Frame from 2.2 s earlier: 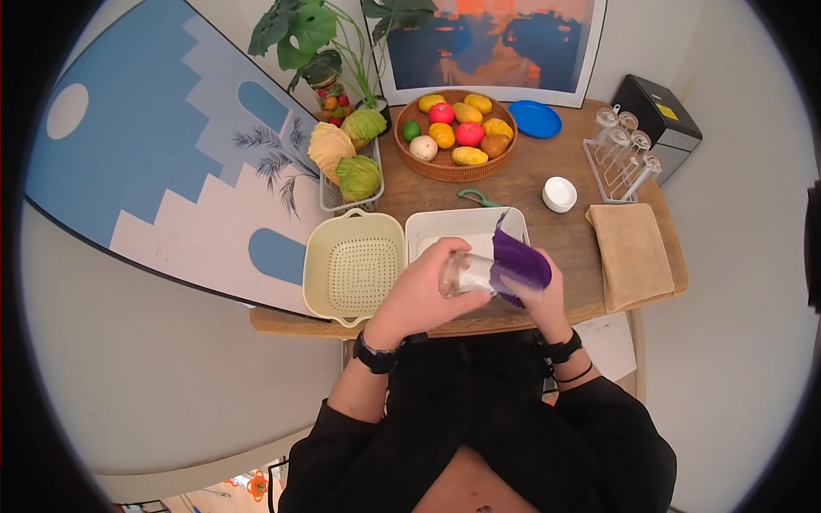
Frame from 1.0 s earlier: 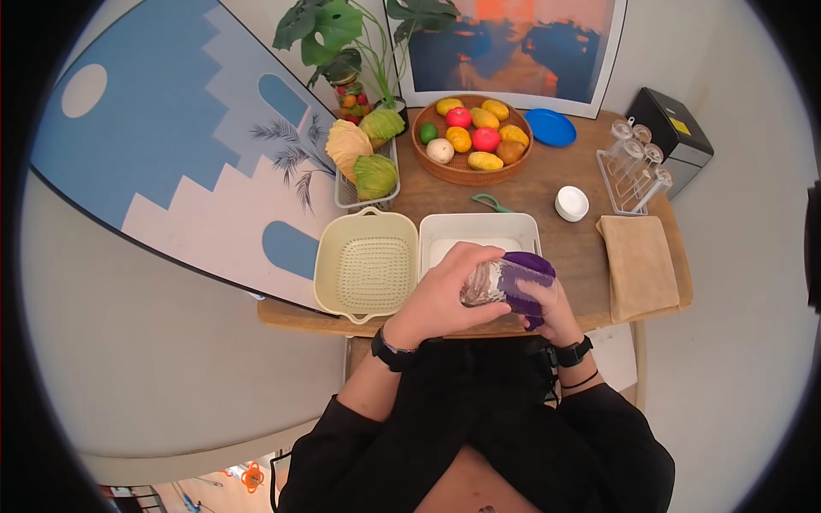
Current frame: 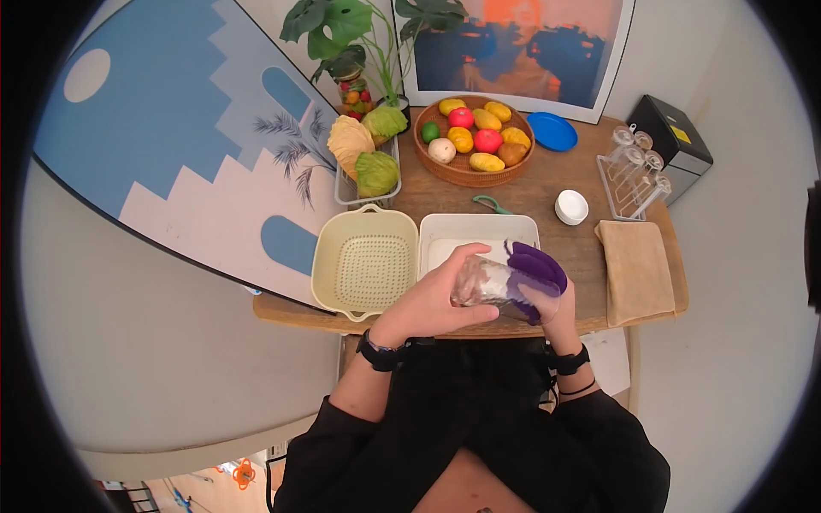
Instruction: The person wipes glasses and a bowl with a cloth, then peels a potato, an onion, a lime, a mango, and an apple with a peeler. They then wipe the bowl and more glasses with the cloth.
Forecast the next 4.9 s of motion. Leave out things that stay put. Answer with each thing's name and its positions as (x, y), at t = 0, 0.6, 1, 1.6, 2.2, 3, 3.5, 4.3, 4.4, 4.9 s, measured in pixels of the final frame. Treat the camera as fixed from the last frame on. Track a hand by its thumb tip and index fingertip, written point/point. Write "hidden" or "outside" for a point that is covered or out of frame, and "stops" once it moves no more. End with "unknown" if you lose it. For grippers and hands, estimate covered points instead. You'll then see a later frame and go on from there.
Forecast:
clear drinking glass: (494, 283) (501, 285) (502, 286) (480, 251) (489, 253) (660, 170) (641, 177) (638, 188) stops
purple cloth: (535, 274) (540, 276) (543, 276) (571, 256) (572, 274) stops
left hand: (491, 305)/(481, 263) (498, 312)/(497, 266) (495, 295)/(481, 265) (484, 261)/(458, 225) (500, 277)/(483, 218) (478, 287)/(456, 231) (472, 286)/(449, 236) (473, 303)/(472, 273) (475, 308)/(475, 280) (471, 315)/(471, 296)
right hand: (518, 286)/(526, 261) (527, 287)/(533, 258) (523, 286)/(539, 260) (556, 260)/(577, 246) (550, 279)/(565, 242) (647, 172)/(675, 152) (635, 179)/(655, 165) (596, 246)/(602, 235) (581, 266)/(588, 255) (560, 287)/(579, 262)

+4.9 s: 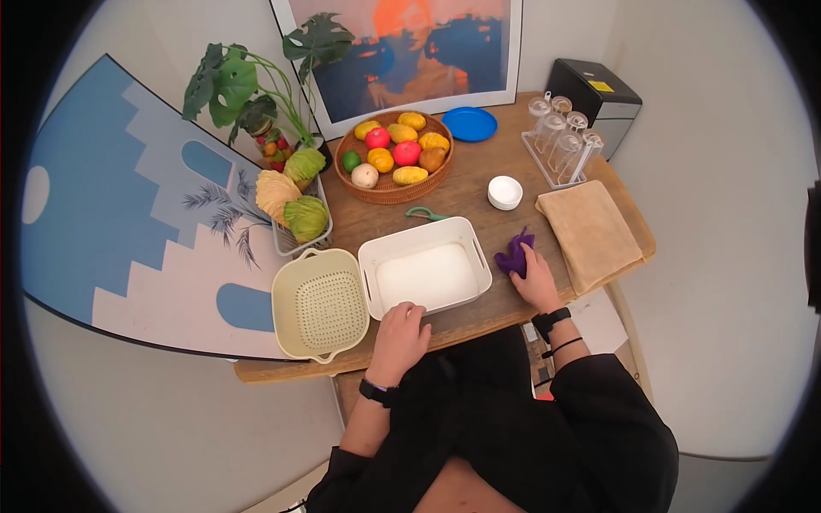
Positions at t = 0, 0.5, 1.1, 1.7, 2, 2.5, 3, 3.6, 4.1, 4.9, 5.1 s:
purple cloth: (516, 254) (536, 241) (533, 241) (519, 229) (521, 258) (526, 248) (526, 267) (504, 279) (525, 257) (524, 254) (522, 247)
left hand: (428, 327)/(422, 310) (429, 327)/(423, 311) (433, 325)/(427, 306) (442, 310)/(436, 284) (488, 296)/(476, 251) (527, 305)/(519, 277) (482, 262)/(482, 247) (484, 299)/(477, 274) (465, 246)/(468, 236) (458, 232)/(462, 217) (452, 232)/(453, 214)
right hand: (513, 273)/(524, 244) (535, 256)/(547, 229) (532, 260)/(534, 236) (550, 230)/(551, 228) (553, 234)/(553, 244) (541, 250)/(539, 245) (548, 244)/(540, 232) (549, 260)/(544, 250) (571, 247)/(568, 247) (575, 240)/(570, 221) (576, 240)/(568, 223)

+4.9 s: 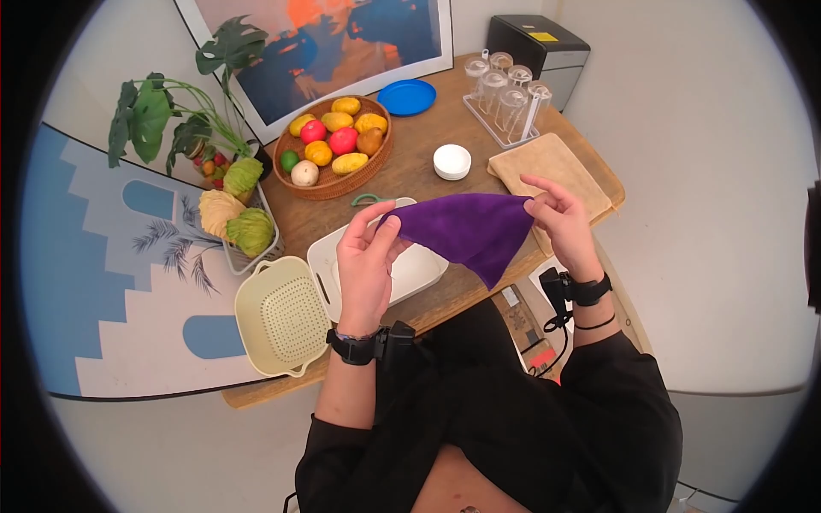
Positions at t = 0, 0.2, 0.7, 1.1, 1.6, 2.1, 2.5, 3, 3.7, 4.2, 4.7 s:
purple cloth: (470, 231) (466, 223) (464, 227) (470, 238) (464, 219) (484, 235) (469, 231) (495, 239) (493, 247) (499, 259) (484, 270)
left hand: (391, 219)/(394, 201) (385, 221)/(385, 200) (393, 238)/(387, 217) (383, 232)/(382, 230) (398, 222)/(400, 221) (502, 298)/(493, 279) (459, 237)/(472, 217) (514, 296)/(515, 277) (467, 249)/(460, 238) (478, 282)/(476, 260) (465, 284)/(457, 272)
right hand: (529, 203)/(520, 183) (530, 203)/(518, 185) (523, 212)/(521, 199) (522, 214)/(522, 216) (524, 199)/(520, 195) (530, 201)/(518, 197) (514, 223)/(499, 211) (538, 229)/(493, 229) (513, 242)/(487, 232) (509, 268)/(492, 244) (518, 273)/(518, 264)

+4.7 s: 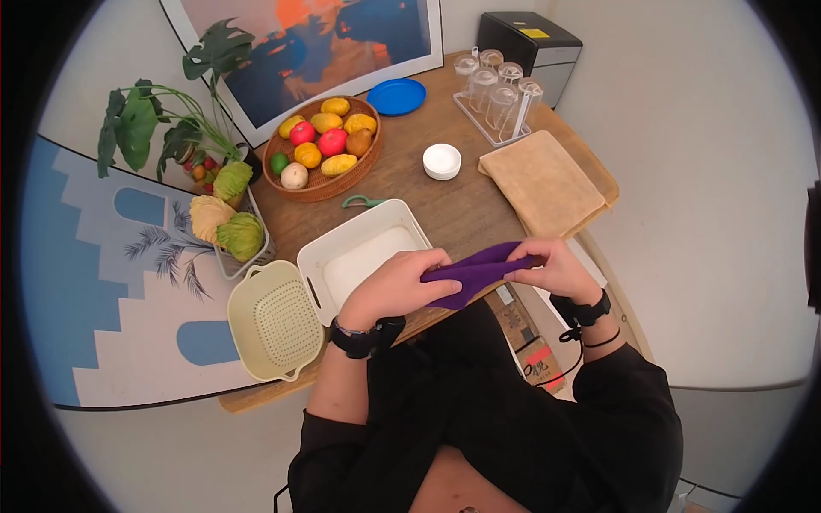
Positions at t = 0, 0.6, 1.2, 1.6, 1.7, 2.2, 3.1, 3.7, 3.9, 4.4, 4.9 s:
purple cloth: (475, 272) (482, 233) (448, 198) (452, 205) (460, 205) (482, 210) stops
green peeler: (362, 201) (362, 201) (362, 201) (362, 201) (362, 201) (362, 201) (318, 166) (317, 222) (366, 234) (431, 154) (405, 230)
yellow potato: (339, 164) (339, 164) (339, 164) (339, 164) (339, 164) (339, 164) (333, 168) (325, 247) (353, 270) (361, 267) (369, 255)
left hand: (455, 287)/(447, 275) (466, 211)/(459, 209) (486, 223)/(480, 217) (453, 268)/(449, 248) (420, 298)/(415, 278) (380, 317)/(382, 298) (385, 316)/(386, 294) (325, 260)/(313, 244) (345, 263)/(345, 254) (336, 256)/(364, 251) (384, 276)/(358, 245)
right hand: (509, 275)/(510, 265) (518, 221)/(514, 231) (490, 228)/(493, 227) (464, 234)/(463, 221) (468, 230)/(468, 218) (373, 189)/(375, 186) (328, 169)/(331, 158) (311, 244)/(313, 223) (358, 255)/(367, 243) (456, 168)/(452, 152) (409, 245)/(413, 220)

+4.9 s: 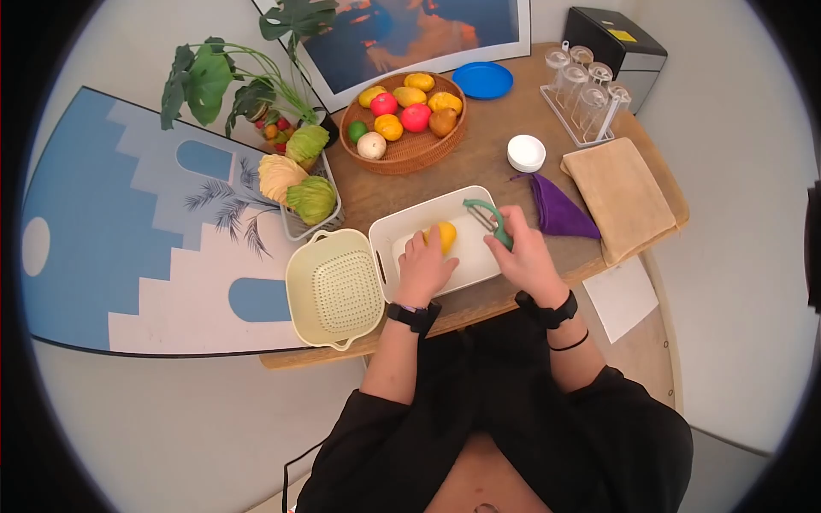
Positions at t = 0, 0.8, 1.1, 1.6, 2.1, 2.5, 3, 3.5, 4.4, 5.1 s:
green peeler: (489, 221) (458, 259) (444, 269) (447, 241) (449, 239) (439, 279) (454, 233) (442, 285) (451, 275) (460, 253)
yellow potato: (441, 237) (431, 234) (432, 238) (437, 259) (426, 255) (430, 248) (439, 272) (433, 252) (429, 258) (438, 277)
left hand: (454, 261)/(433, 225) (409, 227)/(438, 218) (404, 226)/(441, 224) (416, 242)/(440, 230) (397, 243)/(430, 233) (398, 238)/(436, 232) (413, 253)/(443, 243) (402, 243)/(438, 235) (404, 247)/(429, 236) (415, 263)/(441, 249)
right hand: (490, 237)/(498, 213) (459, 266)/(451, 236) (451, 278)/(436, 239) (449, 252)/(434, 218) (444, 252)/(431, 225) (439, 284)/(426, 237) (444, 247)/(431, 237) (445, 292)/(434, 236) (447, 284)/(434, 236) (451, 263)/(437, 232)

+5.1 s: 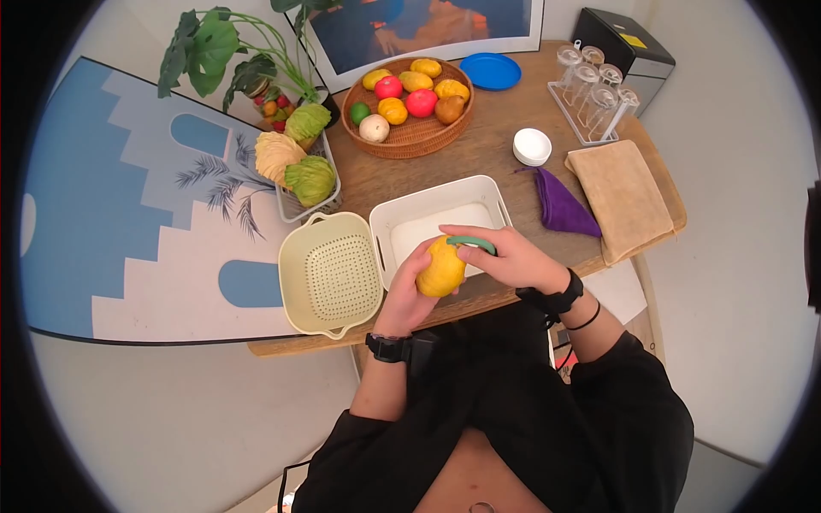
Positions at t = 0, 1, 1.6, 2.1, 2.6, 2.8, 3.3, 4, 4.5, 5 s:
green peeler: (471, 242) (471, 236) (458, 277) (475, 236) (451, 284) (453, 273) (472, 240) (463, 247) stops
yellow potato: (441, 267) (443, 261) (442, 239) (449, 271) (438, 242) (441, 244) (446, 283) (440, 251) (434, 248) (440, 260)
left hand: (422, 251)/(447, 238) (422, 245)/(449, 235) (417, 234)/(447, 222) (431, 261)/(451, 239) (406, 233)/(446, 224) (411, 233)/(449, 225) (423, 257)/(459, 251) (416, 238)/(444, 225) (411, 239)/(444, 228) (413, 242)/(443, 233)
right hand: (460, 253)/(446, 220) (462, 248)/(448, 219) (460, 281)/(447, 230) (467, 247)/(450, 220) (457, 286)/(440, 239) (458, 278)/(443, 230) (465, 255)/(445, 240) (461, 258)/(446, 216) (458, 259)/(439, 218) (461, 257)/(440, 222)

